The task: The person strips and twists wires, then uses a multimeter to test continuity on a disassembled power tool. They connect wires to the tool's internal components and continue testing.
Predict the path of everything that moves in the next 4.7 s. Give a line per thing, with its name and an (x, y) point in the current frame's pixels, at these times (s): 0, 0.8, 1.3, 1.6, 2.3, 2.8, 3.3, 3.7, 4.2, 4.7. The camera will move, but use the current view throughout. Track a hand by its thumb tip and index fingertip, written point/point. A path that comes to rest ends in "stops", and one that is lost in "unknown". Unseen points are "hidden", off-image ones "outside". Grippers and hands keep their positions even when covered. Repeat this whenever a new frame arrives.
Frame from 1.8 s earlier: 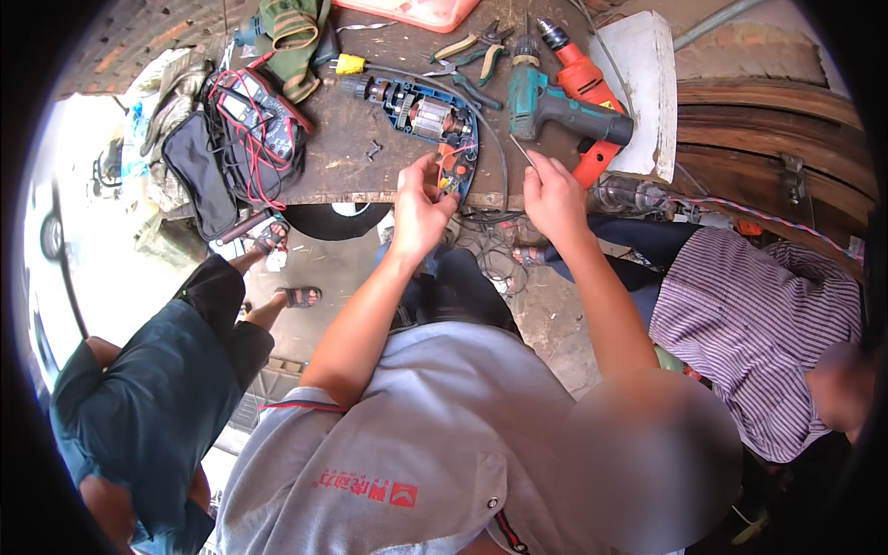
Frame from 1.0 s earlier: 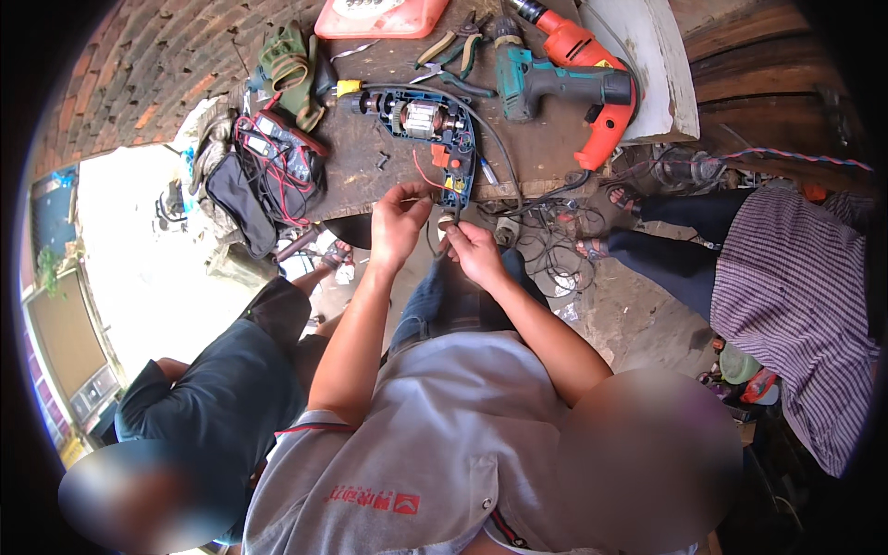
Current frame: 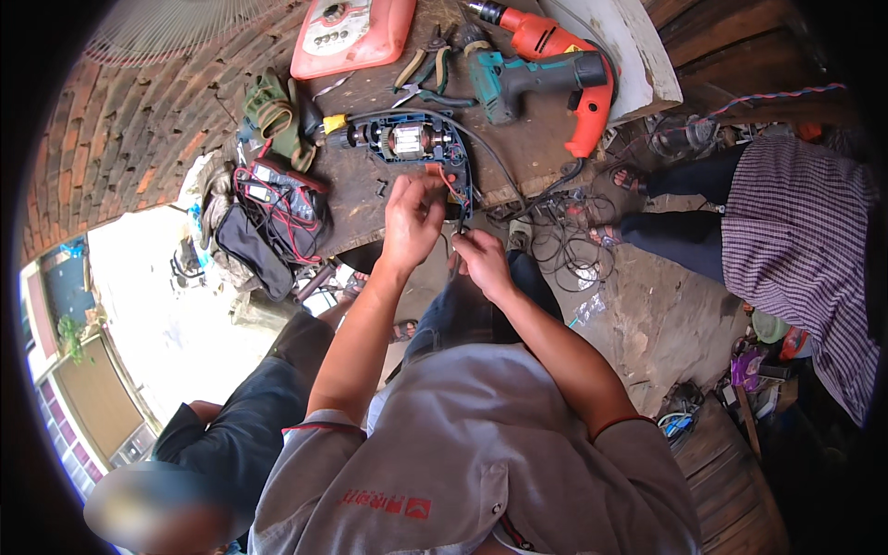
wire stripper with beige and green handles: (430, 58) (430, 58) (430, 58) (430, 58) (430, 58) (430, 58) (430, 58) (435, 51) (524, 165) (483, 266)
short red wire piece: (447, 182) (457, 179) (455, 175) (454, 174) (453, 166) (452, 183) (443, 205) (435, 221) (446, 230) (447, 230)
left hand: (438, 202)/(440, 181) (467, 201)/(453, 189) (462, 210)/(449, 210) (461, 210)/(449, 209) (457, 212)/(445, 210) (452, 216)/(437, 207) (440, 223)/(437, 214) (431, 230)/(427, 225) (442, 241)/(445, 240) (447, 244)/(448, 246)
right hand: (454, 237)/(453, 249) (454, 234)/(458, 239) (454, 235)/(458, 241) (473, 204)/(478, 198) (468, 180)/(466, 172) (465, 193)/(467, 189) (457, 204)/(456, 199) (436, 71)/(453, 55) (533, 201)/(513, 188) (491, 297)/(482, 255)

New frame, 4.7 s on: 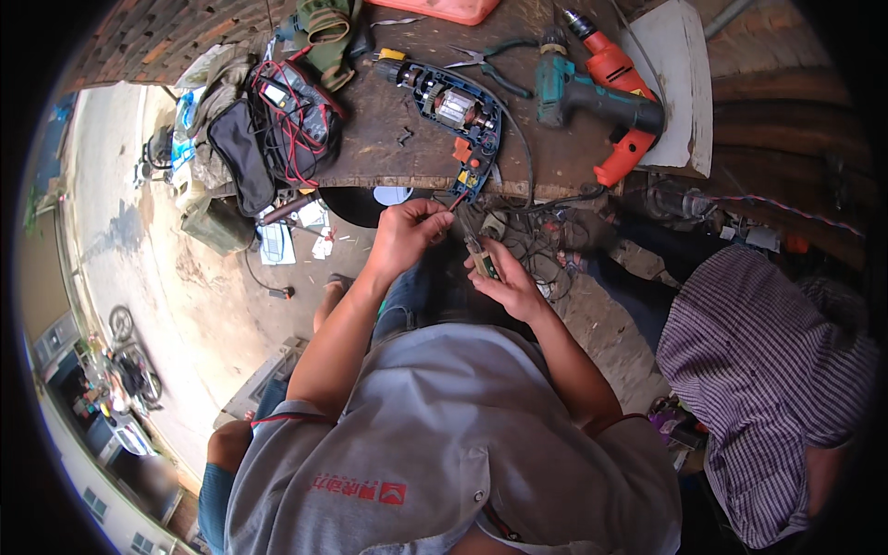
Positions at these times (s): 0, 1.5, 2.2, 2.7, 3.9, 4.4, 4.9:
wire stripper with beige and green handles: (477, 250) (508, 253) (531, 220) (517, 213) (524, 200) (512, 163) (317, 270)
short red wire piece: (457, 203) hidden (395, 163) stops
left hand: (448, 216)/(447, 218) (410, 170)/(402, 149) (485, 189)/(491, 182) (481, 195)/(487, 188) (496, 188)/(476, 197) (399, 170)/(392, 160) (272, 271)/(281, 268)
right hand: (474, 281)/(475, 239) (516, 282)/(491, 240) (530, 242)/(546, 199) (526, 233)/(535, 185) (526, 216)/(528, 184) (493, 193)/(488, 146) (326, 291)/(303, 253)

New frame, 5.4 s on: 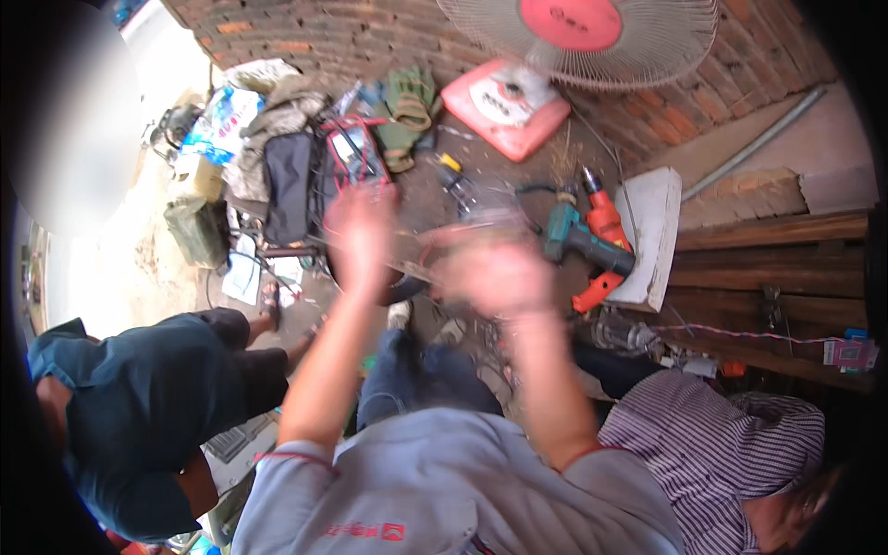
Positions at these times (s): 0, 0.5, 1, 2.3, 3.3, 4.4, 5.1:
wire stripper with beige and green handles: (468, 321) (602, 314) (540, 302) (521, 348) (499, 330) (500, 330) (510, 327)
left hand: (371, 211)/(377, 208) (551, 339)/(541, 339) (468, 314)/(469, 319) (484, 301)/(483, 291) (475, 306)/(480, 305) (473, 311)/(477, 310) (486, 312)/(478, 309)
right hand: (485, 247)/(468, 215) (609, 286)/(619, 263) (532, 287)/(551, 253) (502, 353)/(515, 338) (489, 350)/(511, 317) (494, 351)/(511, 316) (499, 345)/(511, 315)

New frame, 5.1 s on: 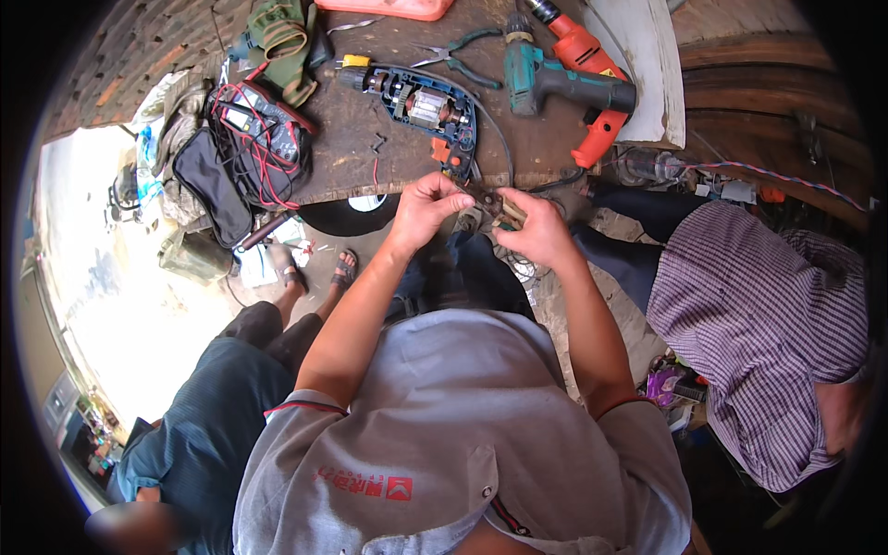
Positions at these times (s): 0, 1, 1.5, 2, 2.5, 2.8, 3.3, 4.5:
wire stripper with beige and green handles: (501, 210) (543, 134) stops
left hand: (468, 201)/(458, 201) (460, 185)/(464, 180) (468, 194)/(470, 189) (477, 194)/(467, 189) (474, 192)/(464, 191) (474, 193)/(465, 189) (475, 193)/(469, 189) (468, 189)/(466, 187)
right hand: (498, 233)/(501, 192) (531, 145)/(556, 122) (487, 186)/(483, 182) (489, 193)/(494, 192) (496, 188)/(497, 194) (487, 197)/(490, 188) (486, 190)/(490, 184) (476, 180)/(471, 188)

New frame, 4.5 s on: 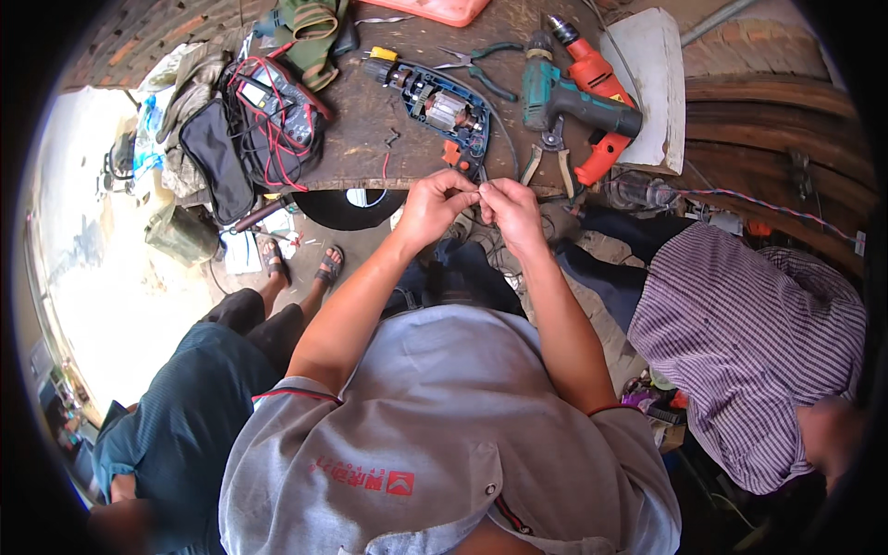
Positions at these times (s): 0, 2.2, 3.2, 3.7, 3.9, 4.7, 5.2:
left hand: (472, 195)/(471, 193) (439, 172)/(427, 146) (440, 178)/(427, 149) (441, 179)/(428, 152) (439, 178)/(429, 149) (457, 183)/(444, 150) (472, 181)/(460, 151)
right hand: (481, 187)/(475, 194) (454, 173)/(459, 171) (460, 171)/(451, 178) (457, 170)/(451, 179) (457, 169)/(451, 179) (467, 168)/(465, 175) (476, 167)/(474, 172)

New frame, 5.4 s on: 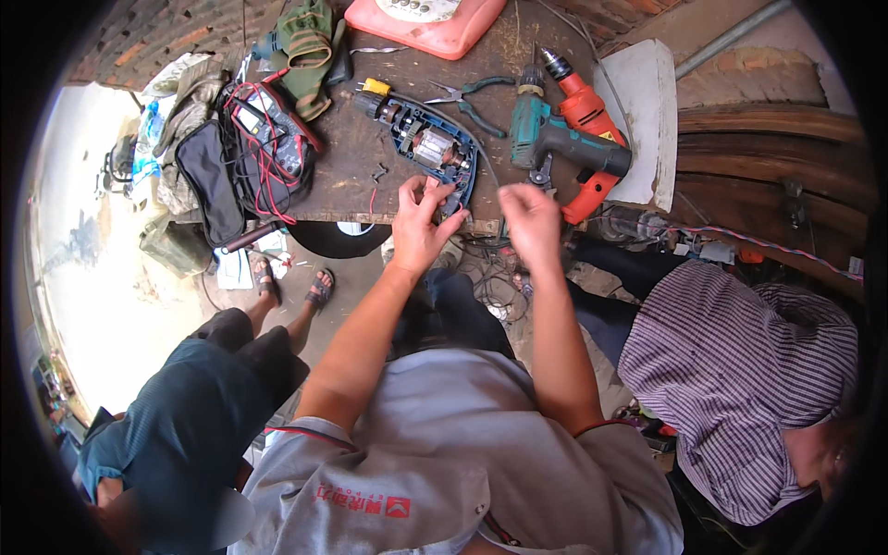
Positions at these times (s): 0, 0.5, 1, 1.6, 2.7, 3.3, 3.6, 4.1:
small blue-handled screwdriver: hidden (470, 213) (521, 222) (499, 219) (494, 213) stops
left hand: (463, 215)/(449, 187) (464, 212)/(450, 185) (469, 211)/(455, 185) (474, 211)/(465, 186) stops
right hand: (502, 188)/(501, 191) (463, 220)/(482, 215) (517, 225)/(522, 217) (498, 226)/(503, 216) (479, 214)/(505, 211) stops

